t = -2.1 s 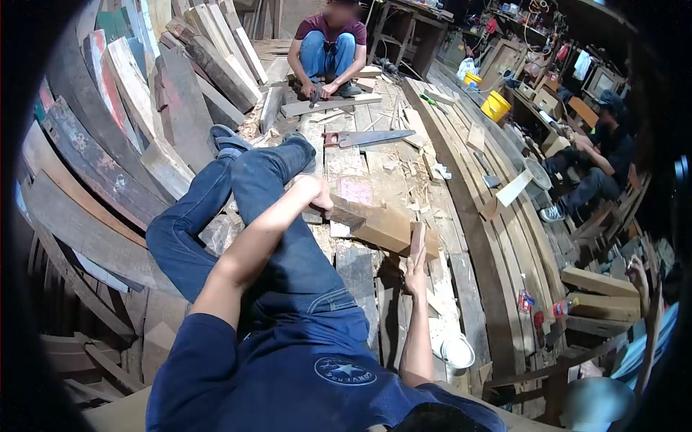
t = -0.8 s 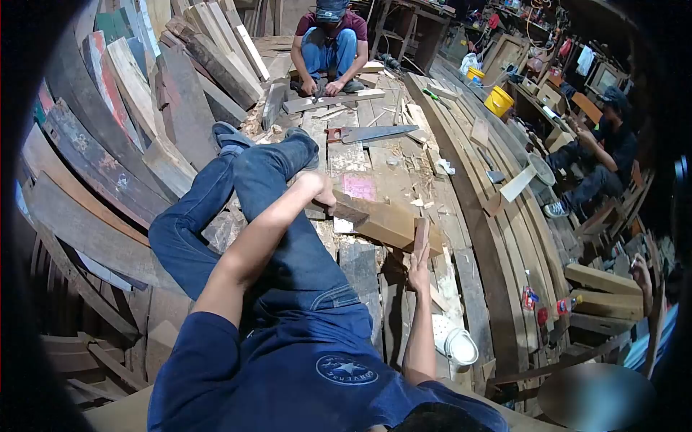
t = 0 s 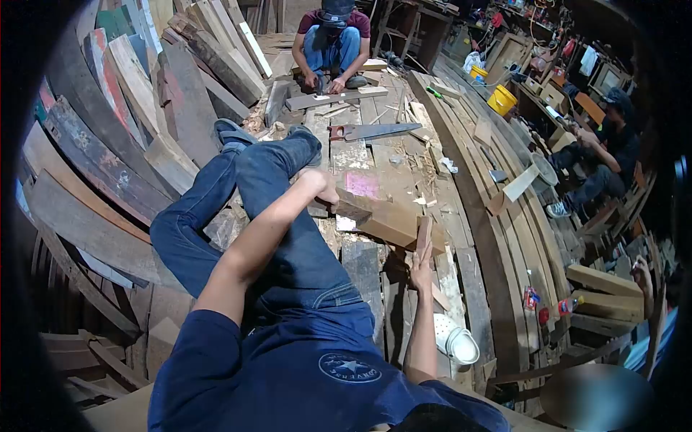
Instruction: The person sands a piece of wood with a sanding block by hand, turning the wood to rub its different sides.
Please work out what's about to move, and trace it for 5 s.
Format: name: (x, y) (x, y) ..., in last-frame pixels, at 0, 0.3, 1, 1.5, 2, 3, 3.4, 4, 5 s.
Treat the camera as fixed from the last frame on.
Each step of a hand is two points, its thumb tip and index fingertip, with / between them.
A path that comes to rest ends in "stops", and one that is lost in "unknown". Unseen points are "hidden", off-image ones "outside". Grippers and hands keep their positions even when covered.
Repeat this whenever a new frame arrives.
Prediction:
sanding block stick: (424, 240) (423, 240) (424, 240) (423, 240) (435, 253) (411, 288) stops
right hand: (415, 254)/(435, 241) (414, 255)/(434, 241) (414, 254)/(433, 241) (414, 255)/(434, 242) (432, 263)/(447, 255) (431, 383)/(388, 377) (423, 369)/(403, 368) (403, 360)/(394, 359) (415, 378)/(385, 376)

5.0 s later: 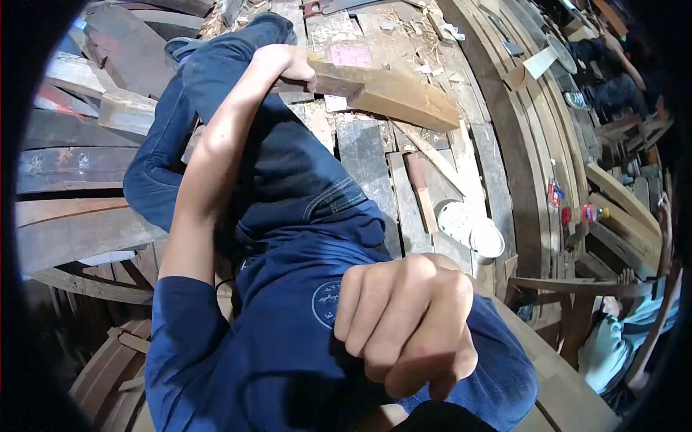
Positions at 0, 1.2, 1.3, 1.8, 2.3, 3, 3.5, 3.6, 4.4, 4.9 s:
thick wooden beam: (374, 90) (373, 90) (374, 90) (374, 89) (374, 89) (374, 90) (372, 90) (371, 90) (355, 77) (356, 77)
sanding block stick: (421, 192) (430, 169) (430, 165) (423, 152) (413, 149) (417, 134) (427, 133) (428, 131) (376, 101) (406, 108)
left hand: (310, 90)/(299, 76) (308, 89)/(302, 76) (310, 89)/(301, 76) (308, 90)/(298, 75) (309, 92)/(300, 77) (309, 92)/(297, 77) (310, 92)/(295, 77) (309, 93)/(295, 76) (310, 76)/(305, 82) (309, 75)/(307, 74)
right hand: (440, 399)/(393, 384) (424, 177)/(424, 171) (426, 170)/(425, 164) (422, 149)/(416, 148) (418, 140)/(406, 146) (414, 149)/(420, 139) (427, 150)/(432, 136) (429, 146)/(433, 133) (373, 130)/(381, 100) (402, 132)/(411, 106)

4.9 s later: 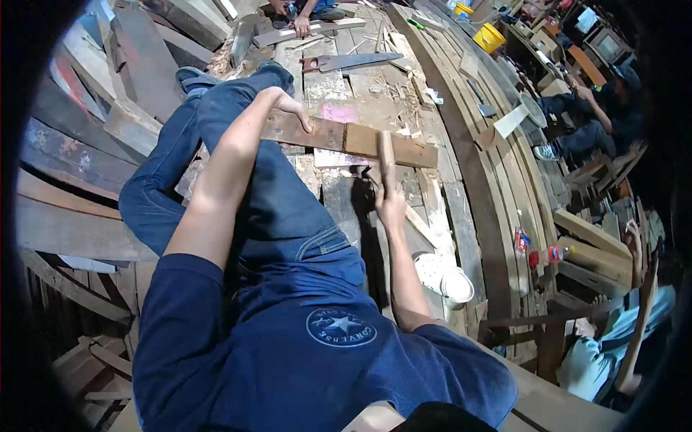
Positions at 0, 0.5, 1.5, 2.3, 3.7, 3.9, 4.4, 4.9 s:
thick wooden beam: (348, 138) (349, 138) (350, 138) (359, 136) (338, 147) (339, 150) stops
sanding block stick: (387, 167) (419, 178) (415, 162) (423, 175) (402, 172) (398, 173) (386, 166) (371, 165)
left hand: (310, 132)/(306, 130) (307, 134)/(303, 127) (311, 135)/(305, 136) (303, 144)/(300, 112) (305, 165)/(280, 141) (300, 165)/(285, 137) (300, 171)/(284, 138) (301, 169)/(288, 134)
right hand: (382, 189)/(392, 166) (404, 184)/(422, 171) (405, 174)/(418, 160) (414, 184)/(430, 171) (399, 188)/(410, 172) (389, 188)/(399, 171) (383, 186)/(393, 161) (371, 190)/(378, 167)

